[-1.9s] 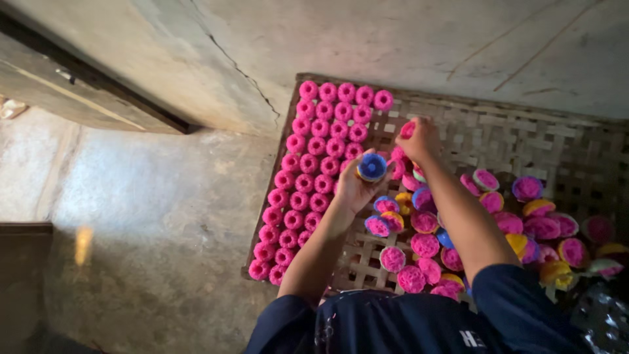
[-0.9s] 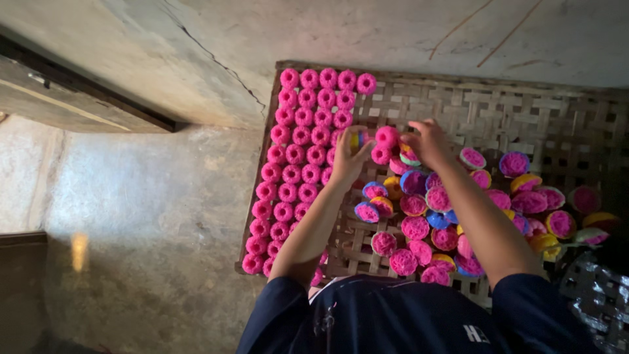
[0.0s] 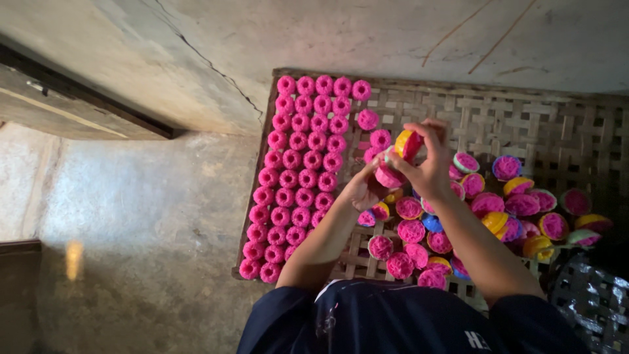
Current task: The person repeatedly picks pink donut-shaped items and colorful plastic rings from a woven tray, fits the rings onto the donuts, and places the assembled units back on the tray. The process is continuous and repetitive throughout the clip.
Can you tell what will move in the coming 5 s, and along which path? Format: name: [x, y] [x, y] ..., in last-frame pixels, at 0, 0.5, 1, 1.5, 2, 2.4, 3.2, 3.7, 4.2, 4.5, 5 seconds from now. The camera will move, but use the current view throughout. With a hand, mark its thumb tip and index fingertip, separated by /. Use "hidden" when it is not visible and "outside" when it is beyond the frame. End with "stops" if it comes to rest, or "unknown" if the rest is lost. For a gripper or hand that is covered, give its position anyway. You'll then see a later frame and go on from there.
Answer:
stack of colorful plastic molds: [368, 154] [374, 157] [367, 151] [374, 152] [368, 147] [375, 146] [380, 160] [383, 160] [386, 160] [377, 157] [375, 155]
yellow plastic mold: [407, 145] [453, 141] [442, 143] [439, 146] [441, 150] [421, 158] [420, 163] [400, 168] [399, 158] [392, 159] [389, 156]
mint green plastic mold: hidden [395, 160] [423, 138] [427, 142] [421, 145] [406, 148] [394, 163] hidden hidden hidden hidden
left hand: [375, 157]/[393, 151] [377, 164]/[379, 143] [369, 160]/[373, 135] [382, 160]/[378, 141] [379, 157]/[363, 135] [391, 151]/[377, 128] [387, 155]/[387, 150] [386, 164]/[394, 160] [396, 168]/[390, 151] [383, 160]/[378, 149] [386, 165]/[375, 146]
right hand: [389, 153]/[408, 127] [435, 142]/[435, 121] [420, 150]/[428, 122] [423, 145]/[433, 124] [419, 153]/[425, 129] [402, 165]/[407, 131] [401, 170]/[403, 159] [381, 184]/[392, 139] [408, 177]/[407, 165] [411, 158]/[412, 153] [402, 159]/[403, 155]

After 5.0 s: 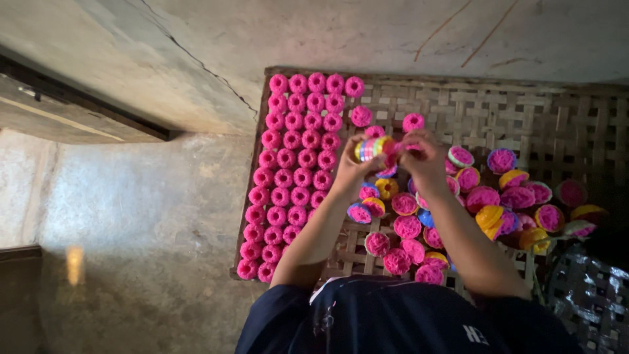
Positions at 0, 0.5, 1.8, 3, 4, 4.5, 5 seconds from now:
stack of colorful plastic molds: [370, 148] [368, 150] [350, 145] [344, 154] [368, 165] [339, 158] [355, 163]
yellow plastic mold: [383, 148] [382, 153] [361, 146] hidden hidden hidden hidden
blue plastic mold: [368, 192] [368, 192] [368, 192] [368, 192] [368, 192] [368, 192] [368, 167]
left hand: [381, 159]/[370, 139] [371, 153]/[371, 139] [353, 143]/[342, 136] [355, 156]/[339, 142] [374, 173]/[367, 156] [345, 161]/[332, 148] [355, 167]/[352, 154]
right hand: [397, 152]/[398, 147] [395, 155]/[392, 143] [380, 168]/[391, 142] [408, 151]/[407, 141] [381, 183]/[380, 170] [403, 165]/[393, 147] [382, 164]/[374, 152]

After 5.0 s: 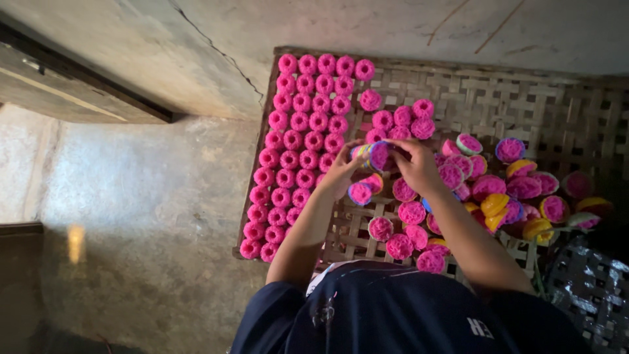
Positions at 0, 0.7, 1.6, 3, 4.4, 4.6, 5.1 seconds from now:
stack of colorful plastic molds: [364, 153] [355, 144] [365, 165] [367, 156] [353, 151] [362, 154] [367, 155]
blue plastic mold: [378, 156] [369, 147] hidden hidden hidden hidden hidden
blue plastic mold: [360, 194] [360, 194] [387, 163] [379, 155] [363, 153] hidden hidden
yellow plastic mold: [374, 183] [374, 183] hidden [398, 169] [401, 158] [382, 158] [384, 158]
left hand: [364, 157]/[361, 144] [360, 149]/[347, 134] [372, 169]/[360, 156] [378, 169]/[362, 144] [358, 160]/[330, 140] [370, 166]/[353, 145] [380, 164]/[354, 140]
right hand: [392, 154]/[385, 142] [413, 137]/[414, 128] [379, 170]/[386, 147] [383, 167]/[389, 157] [397, 165]/[400, 153] [396, 156]/[392, 145] [392, 164]/[394, 148]

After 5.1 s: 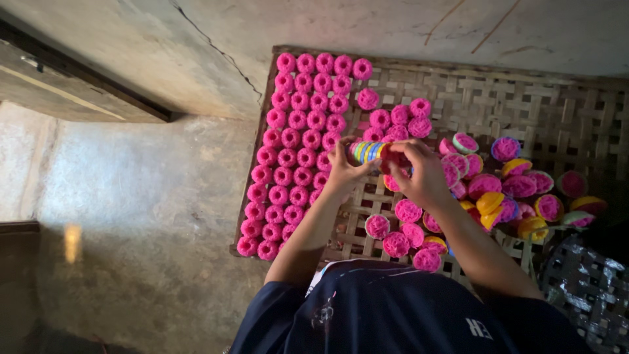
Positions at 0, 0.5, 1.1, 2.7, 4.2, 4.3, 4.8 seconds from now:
stack of colorful plastic molds: [366, 152] [363, 146] [346, 134] [347, 105] hidden hidden hidden
yellow plastic mold: [384, 155] [382, 149] [374, 139] hidden hidden hidden hidden
pink donut: [368, 98] [368, 98] [368, 98] [368, 98] [368, 98] [368, 98] [373, 87]
pink donut: [420, 108] [420, 108] [420, 108] [420, 108] [420, 108] [420, 108] [416, 94]
left hand: [378, 162]/[353, 138] [376, 160]/[349, 134] [365, 149]/[332, 118] [373, 186]/[363, 150] [399, 98]/[399, 89] [370, 95]/[368, 89] [375, 93]/[368, 79]
right hand: [391, 162]/[393, 146] [388, 152]/[392, 144] [379, 155]/[381, 145] [450, 121]/[473, 95] [535, 99]/[524, 97] [453, 99]/[452, 94] [414, 86]/[418, 72]

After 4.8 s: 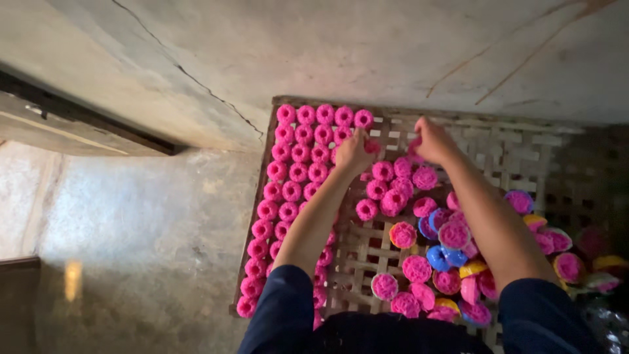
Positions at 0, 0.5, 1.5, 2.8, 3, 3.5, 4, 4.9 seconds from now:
pink donut: [417, 149] [388, 116] [385, 125] stops
pink donut: [425, 178] [425, 178] [387, 141] [381, 151] stops
pink donut: [367, 209] [367, 209] [367, 209] [367, 209] [367, 209] [361, 196] [359, 194] [346, 202]
pink donut: hidden [380, 193] [380, 193] [380, 193] [380, 193] [386, 187] [388, 188] [364, 211]
left hand: [372, 154]/[365, 139] [363, 130]/[359, 122] [357, 135]/[354, 126] [356, 166]/[351, 157] [351, 185]/[351, 178] [354, 199]/[349, 187] [353, 191]/[351, 184] [346, 216]/[342, 206]
right hand: [414, 143]/[418, 129] [387, 113]/[395, 105] [387, 134]/[395, 130] [382, 168]/[386, 163] [386, 179]/[388, 173] [384, 193]/[389, 184] [393, 188]/[397, 177] [397, 198]/[405, 190]

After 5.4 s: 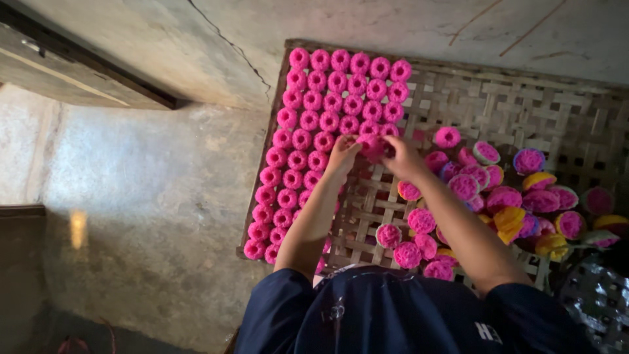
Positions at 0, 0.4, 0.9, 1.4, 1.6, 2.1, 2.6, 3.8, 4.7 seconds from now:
orange-yellow mold with pink filling: [409, 190] [409, 190] [409, 190] [409, 190] [409, 190] [409, 190] hidden [364, 182] [364, 185]
pink donut: [446, 138] [446, 138] [446, 138] [446, 138] [446, 138] [442, 132] [363, 165] [354, 166] [354, 166]
left hand: [361, 142]/[359, 136] [360, 146]/[357, 138] [356, 144]/[351, 133] [362, 147]/[362, 136] [359, 138]/[357, 129] [351, 138]/[351, 129] [328, 173]/[326, 165] [352, 188]/[365, 181] [357, 196]/[366, 187]
right hand: [382, 151]/[386, 135] [384, 156]/[388, 145] [393, 162]/[400, 151] [389, 147]/[393, 141] [385, 146]/[392, 139] [443, 129]/[442, 120] [366, 157]/[369, 150] [356, 209]/[357, 196] [363, 203]/[368, 196]

